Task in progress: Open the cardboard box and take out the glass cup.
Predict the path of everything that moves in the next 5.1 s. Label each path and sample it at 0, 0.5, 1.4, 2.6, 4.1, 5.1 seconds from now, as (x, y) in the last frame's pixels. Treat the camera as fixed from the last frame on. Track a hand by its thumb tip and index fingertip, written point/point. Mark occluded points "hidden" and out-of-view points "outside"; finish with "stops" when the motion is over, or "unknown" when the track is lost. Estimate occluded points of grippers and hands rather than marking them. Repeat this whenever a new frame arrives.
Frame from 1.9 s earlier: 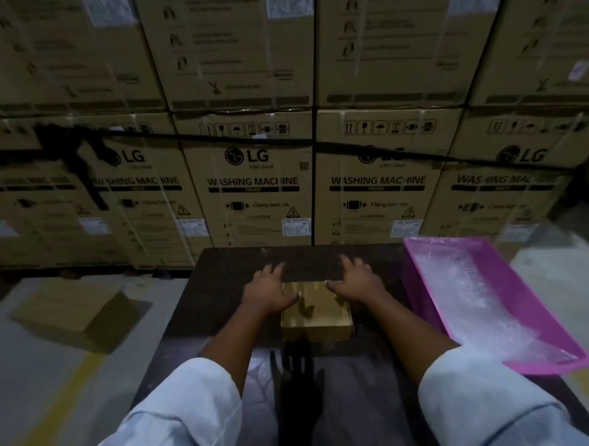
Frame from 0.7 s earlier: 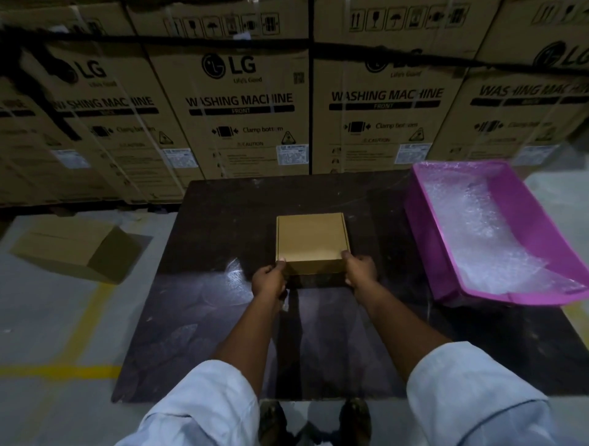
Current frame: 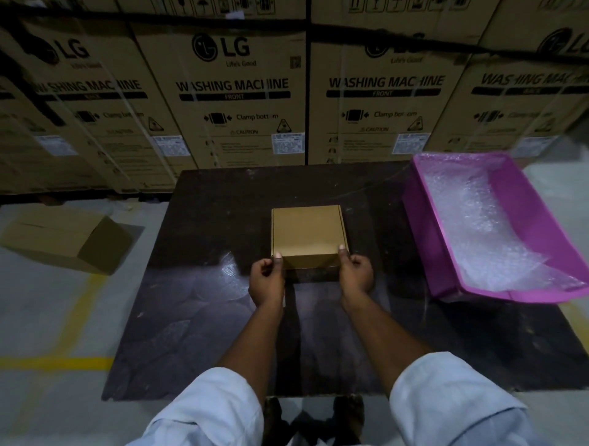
small brown cardboard box: (308, 236) (308, 233) (309, 233) (308, 239) (308, 216) (308, 209)
left hand: (279, 253)/(276, 263) (283, 248)/(275, 261) (286, 245)/(272, 245) (283, 245)/(267, 260) (283, 212)/(265, 182) (285, 212)/(268, 192)
right hand: (341, 247)/(344, 260) (335, 244)/(342, 255) (344, 246)/(347, 257) (341, 248)/(348, 259) (338, 200)/(351, 174) (333, 197)/(340, 185)

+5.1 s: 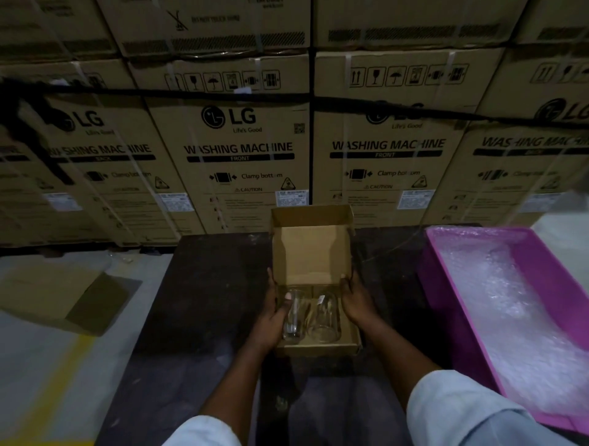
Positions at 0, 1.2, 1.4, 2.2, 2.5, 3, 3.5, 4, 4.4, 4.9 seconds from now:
clear glass cup: (294, 317) (294, 317) (294, 317) (294, 317) (293, 328) (296, 328) (298, 329) (301, 322) (307, 315) (306, 300)
clear glass cup: (325, 318) (325, 318) (325, 318) (325, 318) (325, 328) (326, 330) (328, 329) (327, 316) (333, 300) (355, 290)
left hand: (289, 293)/(271, 269) (288, 291)/(277, 262) (289, 294)/(274, 262) (276, 316)/(282, 308) (297, 320)/(297, 315) (287, 325)/(289, 321) (283, 326)/(287, 322) (303, 300)/(297, 291) (293, 302)/(292, 296) (318, 311)/(297, 282)
right hand: (341, 274)/(348, 259) (320, 282)/(346, 244) (319, 284)/(346, 244) (335, 294)/(329, 271) (325, 315)/(313, 308) (325, 323)/(315, 316) (339, 335)/(316, 311) (336, 330)/(319, 295) (334, 321)/(335, 283) (345, 312)/(361, 283)

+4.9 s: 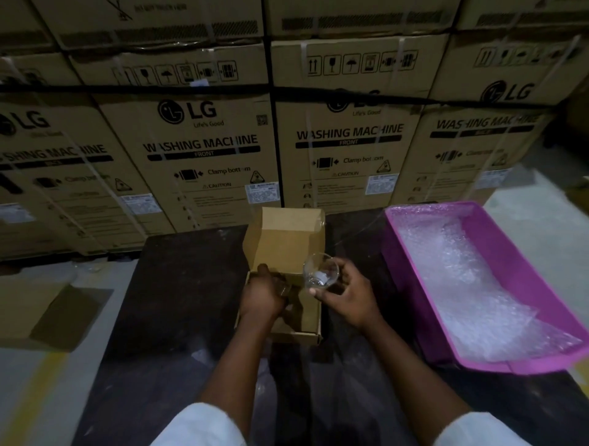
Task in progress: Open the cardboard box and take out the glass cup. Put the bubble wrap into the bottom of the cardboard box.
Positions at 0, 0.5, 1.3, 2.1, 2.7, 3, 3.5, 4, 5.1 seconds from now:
clear glass cup: (277, 288) (322, 376) (362, 414) (361, 406) stops
clear glass cup: (321, 272) (377, 350) (407, 406) (401, 403) stops
left hand: (288, 297)/(266, 271) (342, 403)/(313, 333) outside/(363, 382) (228, 317)/(219, 307) (245, 329)/(245, 325) (250, 333)/(253, 332) (242, 324)/(238, 321) (345, 240)/(344, 233) (424, 244)/(428, 240)
right hand: (312, 294)/(325, 265) (364, 374)/(378, 322) (394, 429)/(397, 381) (344, 321)/(344, 304) (324, 306)/(323, 309) (327, 303)/(326, 305) (326, 297)/(330, 300) (441, 229)/(436, 226) (455, 272)/(443, 253)

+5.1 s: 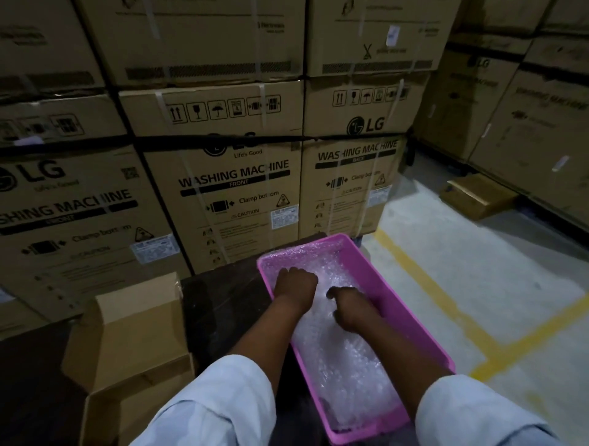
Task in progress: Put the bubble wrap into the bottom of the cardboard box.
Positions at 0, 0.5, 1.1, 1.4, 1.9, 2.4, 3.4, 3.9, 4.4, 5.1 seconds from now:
bubble wrap sheet: (324, 308) (325, 298) (315, 255) (319, 231) (196, 293) outside (76, 410) (128, 425) (144, 435) (145, 414)
left hand: (304, 289)/(308, 282) (313, 282)/(310, 263) (303, 202)/(304, 200) (238, 249)/(295, 269) (134, 272)/(91, 222) outside outside (53, 440)/(65, 410) outside/(102, 417) outside/(142, 407)
right hand: (338, 311)/(327, 292) (334, 294)/(338, 273) (346, 268)/(347, 269) (349, 215)/(347, 218) (258, 235)/(261, 193) (103, 257)/(95, 260) (128, 360)/(141, 302) (167, 385)/(168, 347) (176, 396)/(167, 353) (169, 426)/(153, 387)

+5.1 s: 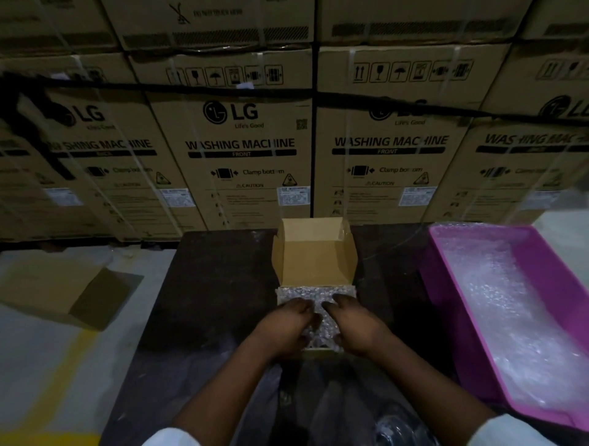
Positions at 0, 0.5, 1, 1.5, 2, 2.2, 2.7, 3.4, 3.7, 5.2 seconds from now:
small brown cardboard box: (316, 287) (316, 287) (316, 287) (316, 287) (318, 285) (318, 286) (319, 285) (322, 288) (322, 288) (327, 300)
bubble wrap sheet: (318, 315) (320, 322) (324, 331) (327, 330) (323, 325) (327, 329) (321, 324) (320, 326) (320, 325) (325, 318)
left hand: (307, 334)/(316, 310) (304, 336)/(314, 305) (311, 325)/(314, 303) (310, 322)/(313, 304) (295, 324)/(299, 309) (304, 318)/(309, 301) (296, 329)/(300, 310) (299, 325)/(304, 308) (297, 334)/(305, 308) (461, 295)/(458, 278)
right hand: (336, 332)/(324, 299) (337, 334)/(320, 299) (336, 321)/(322, 305) (340, 323)/(319, 299) (348, 326)/(330, 306) (336, 319)/(322, 305) (347, 325)/(328, 306) (340, 328)/(326, 309) (344, 333)/(325, 308) (494, 309)/(486, 285)

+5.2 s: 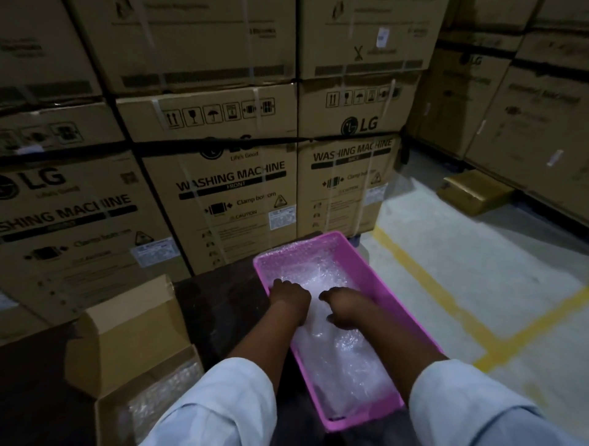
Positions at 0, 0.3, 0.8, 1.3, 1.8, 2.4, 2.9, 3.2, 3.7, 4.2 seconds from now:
bubble wrap sheet: (322, 313) (320, 307) (326, 282) (306, 270) (130, 271) outside outside (16, 378) (64, 378) (128, 376)
left hand: (299, 314)/(297, 297) (300, 297)/(306, 289) (310, 238)/(276, 198) (262, 233)/(274, 243) (22, 245)/(4, 185) outside outside outside outside (37, 397)/(55, 402)
right hand: (328, 316)/(321, 294) (333, 306)/(329, 299) (347, 262)/(338, 254) (324, 227)/(320, 221) (173, 189)/(192, 162) outside outside (43, 335)/(64, 294) (117, 344)/(117, 335) (159, 351)/(164, 307)

